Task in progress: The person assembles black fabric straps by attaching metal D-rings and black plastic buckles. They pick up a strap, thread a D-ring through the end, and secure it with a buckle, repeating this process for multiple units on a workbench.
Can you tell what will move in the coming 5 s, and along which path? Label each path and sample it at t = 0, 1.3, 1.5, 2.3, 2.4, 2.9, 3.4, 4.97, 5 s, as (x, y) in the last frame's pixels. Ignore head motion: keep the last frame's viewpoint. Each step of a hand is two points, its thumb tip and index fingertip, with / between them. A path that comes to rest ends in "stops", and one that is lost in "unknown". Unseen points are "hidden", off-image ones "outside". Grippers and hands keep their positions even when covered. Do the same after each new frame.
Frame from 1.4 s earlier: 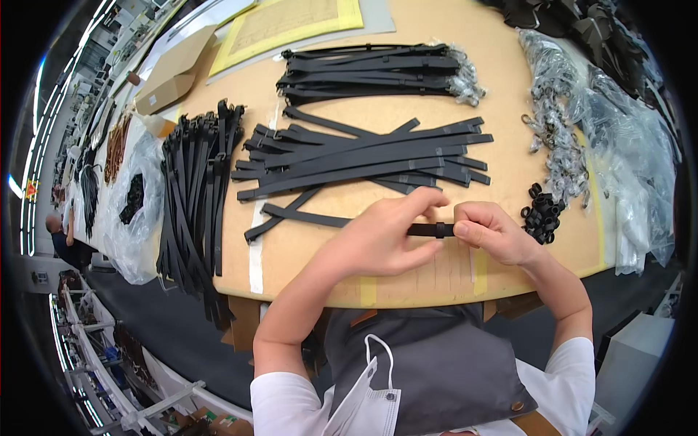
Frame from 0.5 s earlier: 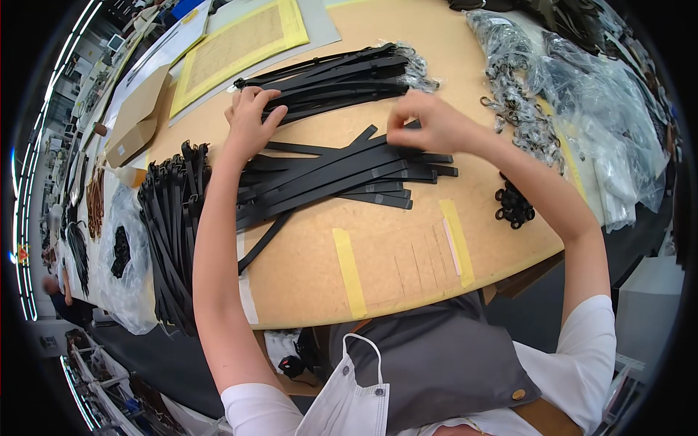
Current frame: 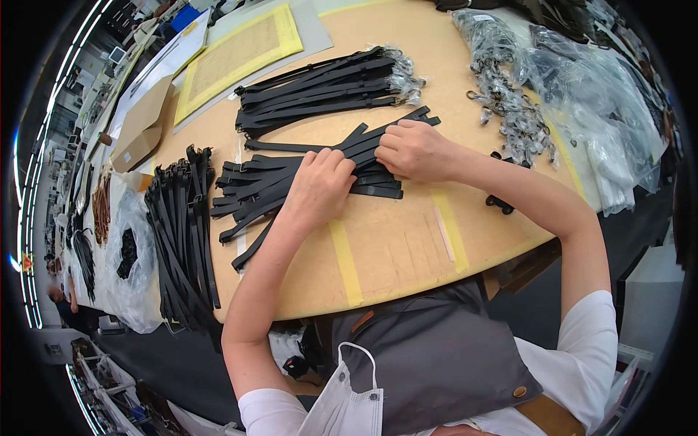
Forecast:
black fabric strap: (327, 174) (340, 239) (338, 239) (327, 229) (328, 228) (335, 237) (323, 236) (331, 238) (331, 239)
small black keeper loop: hidden (492, 160) (491, 162) (412, 185) (412, 185) (383, 212) hidden hidden hidden
metal D-ring clasp: hidden hidden hidden hidden hidden (475, 97) (420, 154) (403, 212) (402, 213)
left hand: (350, 179)/(349, 171) (401, 223)/(400, 208) (398, 219)/(397, 205) (384, 207)/(382, 192) (384, 207)/(382, 192) (401, 218)/(395, 198) (384, 199)/(376, 182) (395, 225)/(392, 213) (395, 226)/(393, 214)
right hand: (385, 163)/(388, 156) (500, 160)/(505, 158) (487, 166)/(494, 163) (423, 178)/(411, 176) (422, 179)/(412, 175) (469, 121)/(470, 113) (431, 163)/(428, 152) (415, 205)/(402, 205) (415, 205)/(402, 207)

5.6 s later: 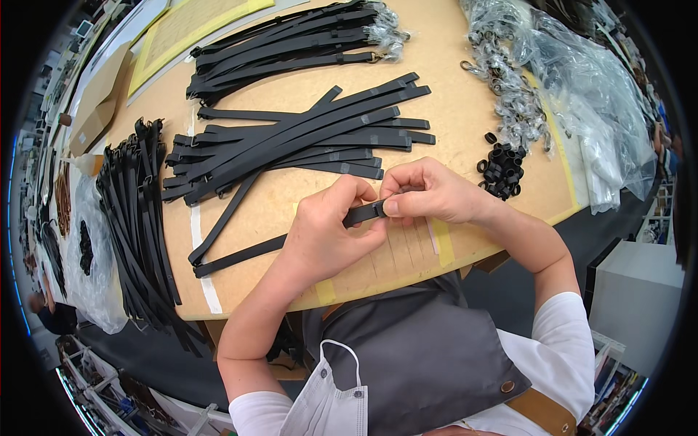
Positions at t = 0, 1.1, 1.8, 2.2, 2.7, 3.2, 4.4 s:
black fabric strap: (290, 239) (290, 240) (295, 244) (288, 248) (279, 255) (278, 54) (311, 42)
metal D-ring clasp: (399, 198) (400, 201) (403, 210) (405, 211) (411, 208) (383, 29) hidden
left hand: (377, 217)/(368, 199) (376, 219)/(375, 203) (373, 237)/(383, 197) (390, 233)/(374, 233) (387, 245)/(375, 234) (212, 104)/(213, 81) (373, 166)/(374, 152)
right hand: (386, 208)/(388, 212) (384, 214)/(390, 217) (387, 230)/(391, 226) (393, 245)/(398, 227) (398, 236)/(406, 224) (377, 39)/(382, 43) (481, 133)/(482, 121)

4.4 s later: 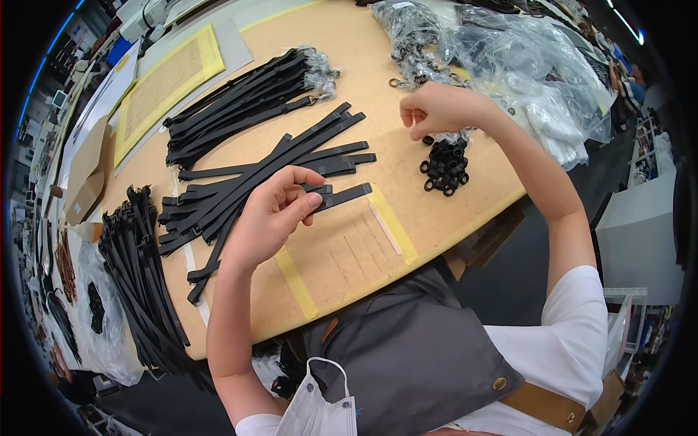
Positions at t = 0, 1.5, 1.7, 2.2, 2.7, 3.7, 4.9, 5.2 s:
black fabric strap: (278, 223) (260, 234) (256, 230) (259, 231) (259, 232) (275, 235) (271, 240) (270, 240)
small black keeper loop: (428, 141) (345, 173) (346, 163) (343, 171) (343, 172) (322, 203) hidden hidden
pile of plastic-wrapped metal clasps: (434, 76) (434, 76) (434, 76) (434, 76) (434, 76) (434, 76) (439, 96) (421, 91)
left hand: (316, 193)/(316, 181) (315, 204)/(309, 190) (305, 200)/(297, 185) (309, 203)/(302, 188) (310, 204)/(303, 190) (331, 211)/(325, 186) (326, 212)/(319, 198) (325, 212)/(318, 199)
right hand: (412, 138)/(412, 127) (344, 176)/(334, 171) (348, 156)/(332, 156) (346, 160)/(331, 164) (346, 161)/(331, 164) (331, 207)/(325, 184) (457, 111)/(474, 92) (426, 90)/(448, 76)

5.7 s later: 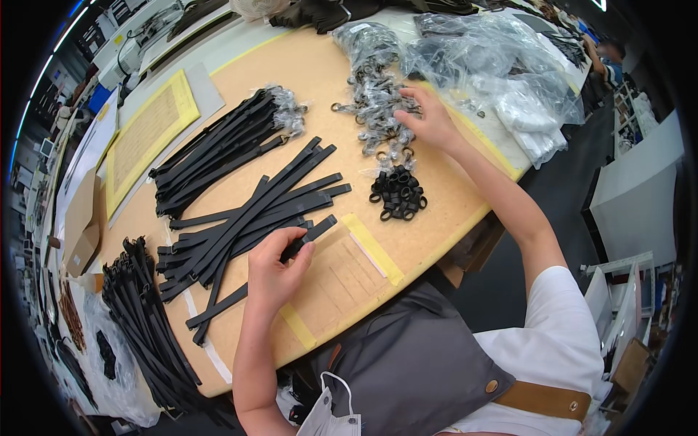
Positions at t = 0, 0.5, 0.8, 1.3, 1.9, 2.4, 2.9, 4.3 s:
black fabric strap: (263, 279) (254, 279) (244, 281) (236, 282) (243, 285) (245, 294) stops
metal D-ring clasp: (340, 108) (339, 106) (306, 122) (281, 191) (281, 215) (288, 221) (286, 240) (289, 241)
left hand: (309, 246)/(301, 234) (302, 244)/(297, 232) (286, 242)/(282, 222) (274, 229)/(263, 219) (286, 241)/(274, 229) (293, 244)/(281, 230) (297, 247)/(284, 234) (288, 249)/(275, 238)
right hand: (398, 111)/(400, 94) (343, 107)/(340, 103) (319, 127)/(316, 123) (302, 172)/(293, 176) (303, 205)/(292, 208) (306, 214)/(293, 220) (299, 227)/(288, 225) (297, 239)/(286, 230)

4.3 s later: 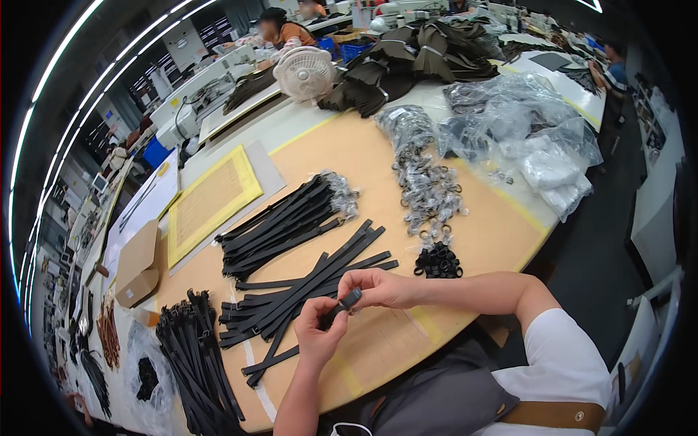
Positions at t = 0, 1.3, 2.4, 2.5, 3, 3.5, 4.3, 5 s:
metal D-ring clasp: (346, 306) (350, 309) (354, 308) (354, 309) (344, 308) (330, 302) (346, 307) (357, 302)
left hand: (343, 314)/(332, 304) (349, 315)/(339, 304) (352, 316)/(342, 305) (352, 316)/(341, 306) (341, 316)/(329, 307) (325, 310)/(317, 301) (343, 317)/(332, 308) (359, 317)/(347, 308)
right hand: (351, 305)/(342, 298) (355, 304)/(347, 298) (358, 305)/(350, 299) (358, 305)/(350, 299) (350, 306)/(343, 303) (401, 295)/(397, 292) (484, 187)/(482, 223) (360, 303)/(360, 295)

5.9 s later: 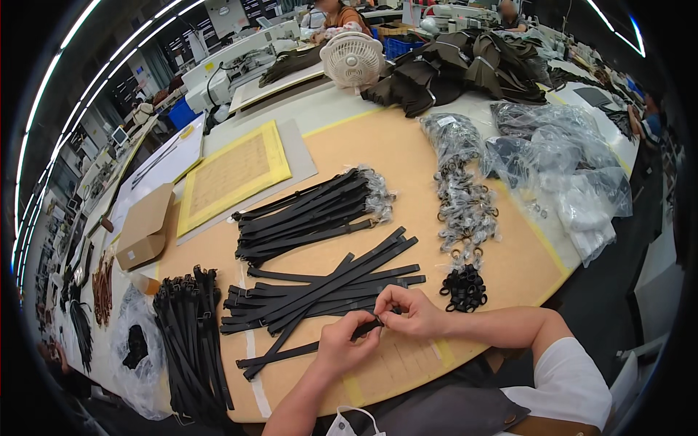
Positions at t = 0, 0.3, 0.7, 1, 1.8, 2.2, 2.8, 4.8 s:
black fabric strap: (313, 347) (313, 347) (312, 347) (313, 347) (347, 332) (344, 327) (312, 347) (318, 347)
left hand: (379, 330)/(371, 318) (379, 330)/(372, 318) (380, 330)/(372, 319) (381, 330)/(373, 320) (363, 326)/(357, 317) (357, 320)/(349, 309) (375, 331)/(367, 318) (367, 329)/(358, 318)
right hand: (382, 317)/(379, 312) (383, 318)/(379, 312) (382, 318)/(379, 312) (383, 318)/(379, 312) (372, 317)/(367, 313) (369, 315)/(364, 310) (379, 319)/(377, 315) (377, 318)/(374, 312)

